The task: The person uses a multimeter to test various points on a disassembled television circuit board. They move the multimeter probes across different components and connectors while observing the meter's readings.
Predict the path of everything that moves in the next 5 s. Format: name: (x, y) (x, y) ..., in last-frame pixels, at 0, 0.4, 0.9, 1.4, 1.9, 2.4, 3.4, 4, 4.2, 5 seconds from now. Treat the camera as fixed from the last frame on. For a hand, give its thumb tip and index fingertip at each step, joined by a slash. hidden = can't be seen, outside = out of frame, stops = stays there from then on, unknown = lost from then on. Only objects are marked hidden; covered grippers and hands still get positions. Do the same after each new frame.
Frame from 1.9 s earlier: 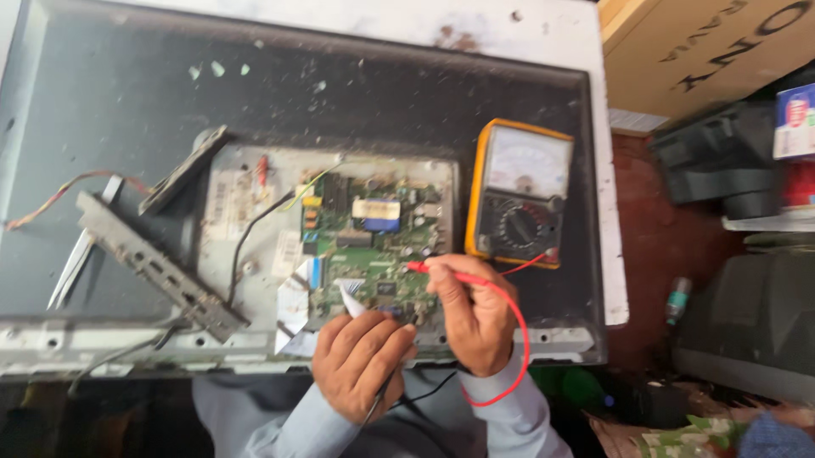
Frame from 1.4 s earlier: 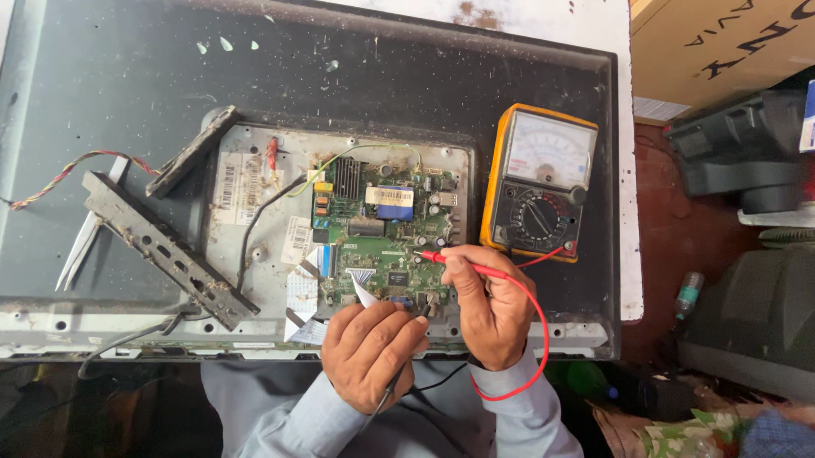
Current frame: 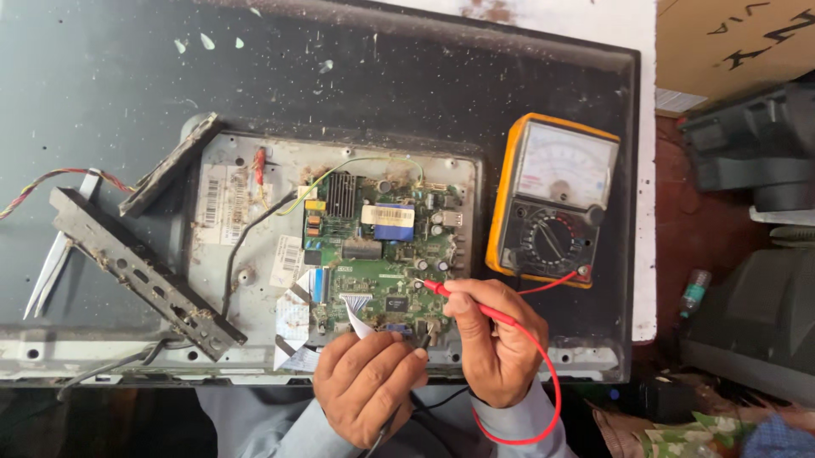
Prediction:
red multimeter probe: (469, 303) (473, 300) (470, 297) (467, 296) (465, 286) (485, 289) (501, 306) (498, 309) (489, 308) (476, 310)
black multimeter probe: (400, 401) (421, 344) (422, 345) (423, 348) (413, 341) (421, 339) (425, 339) (428, 344) (426, 342) (399, 421)
left hand: (421, 363)/(417, 350) (431, 358)/(417, 351) (423, 350)/(416, 354) (423, 359)/(416, 354) (409, 355)/(409, 348) (420, 355)/(417, 343) (424, 343)/(419, 348) (424, 349)/(424, 356) (422, 348)/(423, 351) (432, 360)/(427, 349)
right hand: (461, 294)/(456, 281) (461, 292)/(457, 280) (459, 291)/(462, 277) (454, 286)/(454, 276) (451, 276)/(450, 267) (482, 283)/(474, 273) (499, 299)/(492, 289) (491, 297)/(488, 290) (482, 300)/(481, 289) (471, 299)/(465, 292)

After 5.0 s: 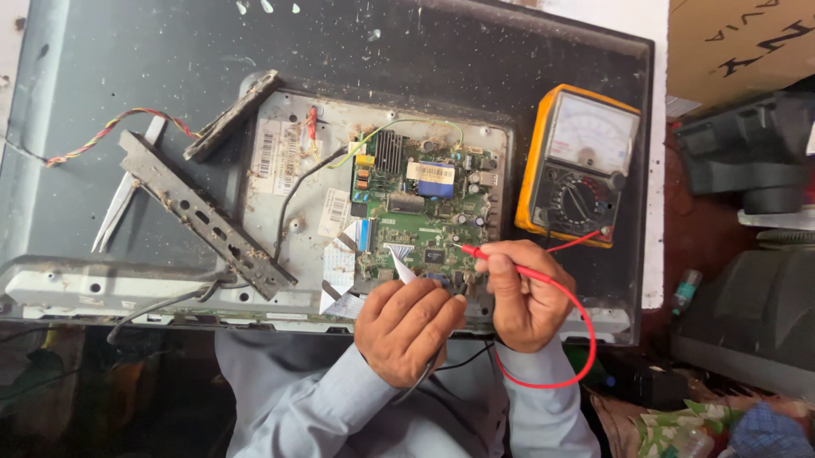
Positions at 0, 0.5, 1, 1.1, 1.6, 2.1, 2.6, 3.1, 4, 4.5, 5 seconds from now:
red multimeter probe: (504, 265) (497, 270) (499, 272) (500, 273) (487, 274) (483, 274) stops
left hand: (462, 311)/(459, 296) (456, 320)/(458, 304) (455, 321)/(459, 306) (454, 322)/(459, 307) stops
right hand: (500, 254)/(493, 248) (488, 258)/(484, 255) (490, 261)/(485, 257) (490, 264)/(485, 257) (474, 262)/(471, 258) (467, 262)/(467, 257) stops

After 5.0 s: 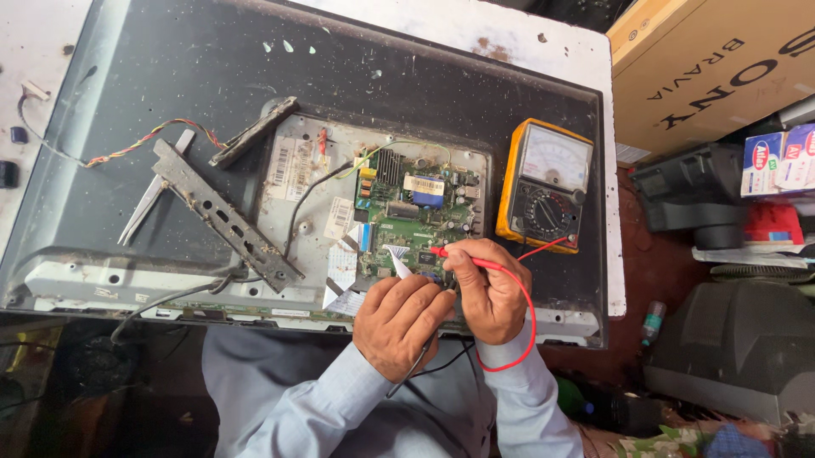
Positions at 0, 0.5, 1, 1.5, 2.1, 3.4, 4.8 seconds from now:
red multimeter probe: (467, 260) (459, 261) (462, 259) (459, 252) (460, 244) (452, 232) (511, 253)
right hand: (456, 251)/(454, 248) (448, 254)/(447, 250) (449, 251)/(449, 247) (444, 245)/(443, 241) (446, 239)/(445, 238) (438, 232)/(438, 233) (506, 249)/(499, 241)

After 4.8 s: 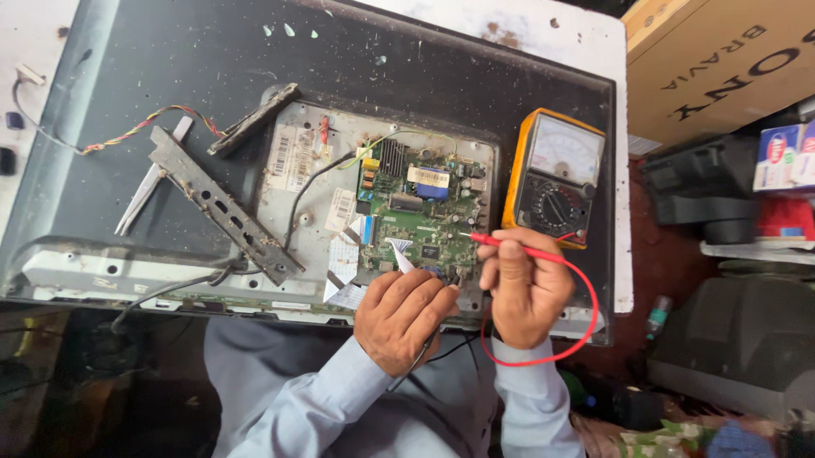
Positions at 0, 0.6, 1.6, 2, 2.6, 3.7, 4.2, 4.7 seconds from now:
red multimeter probe: (516, 248) (527, 276) (518, 282) (520, 274) (458, 236) (446, 239) (444, 237) (435, 237)
right hand: (510, 244)/(504, 236) (521, 269)/(517, 261) (508, 275)/(508, 265) (512, 270)/(508, 255) (446, 233)/(446, 223) (435, 234)/(435, 230) (430, 234)/(430, 227) (422, 236)/(423, 228)

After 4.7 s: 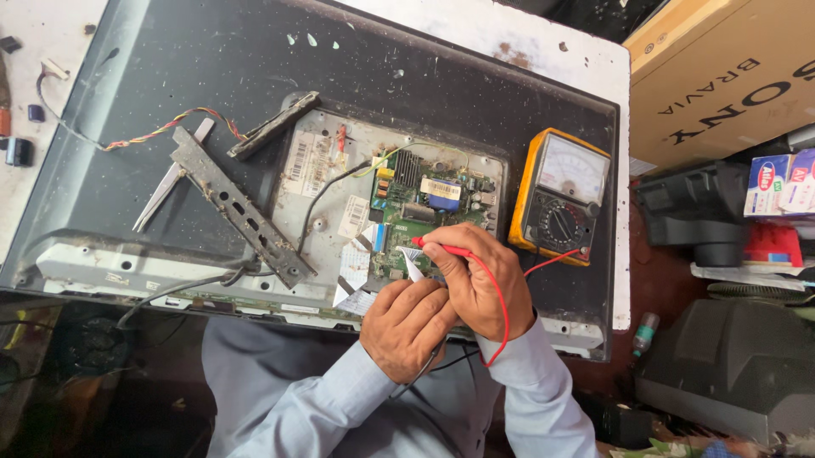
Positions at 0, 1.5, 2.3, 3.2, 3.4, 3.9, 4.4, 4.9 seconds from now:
red multimeter probe: (444, 248) (530, 271) (478, 250) (478, 256) (475, 257) (481, 251) (576, 262) (539, 263)
left hand: (444, 318)/(458, 298) (456, 312)/(463, 296) (457, 316)/(461, 296) (452, 312)/(462, 293) (448, 314)/(459, 293) (450, 313)/(462, 293) (459, 310)/(466, 293) (457, 311)/(465, 292)
right hand: (431, 247)/(433, 238) (524, 265)/(520, 256) (464, 245)/(470, 233) (467, 250)/(474, 236) (464, 251)/(469, 237) (469, 246)/(473, 233) (578, 255)/(568, 247) (535, 254)/(531, 247)

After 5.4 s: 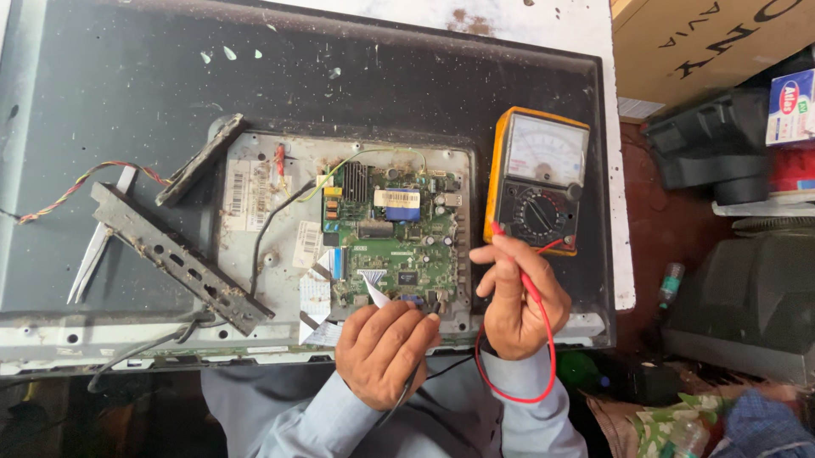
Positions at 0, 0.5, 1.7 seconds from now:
red multimeter probe: (517, 265) (525, 258) (501, 241)
black multimeter probe: (411, 377) (433, 307) (411, 382)
right hand: (505, 260)/(503, 237) (509, 265)/(510, 237) (481, 248)/(472, 231)

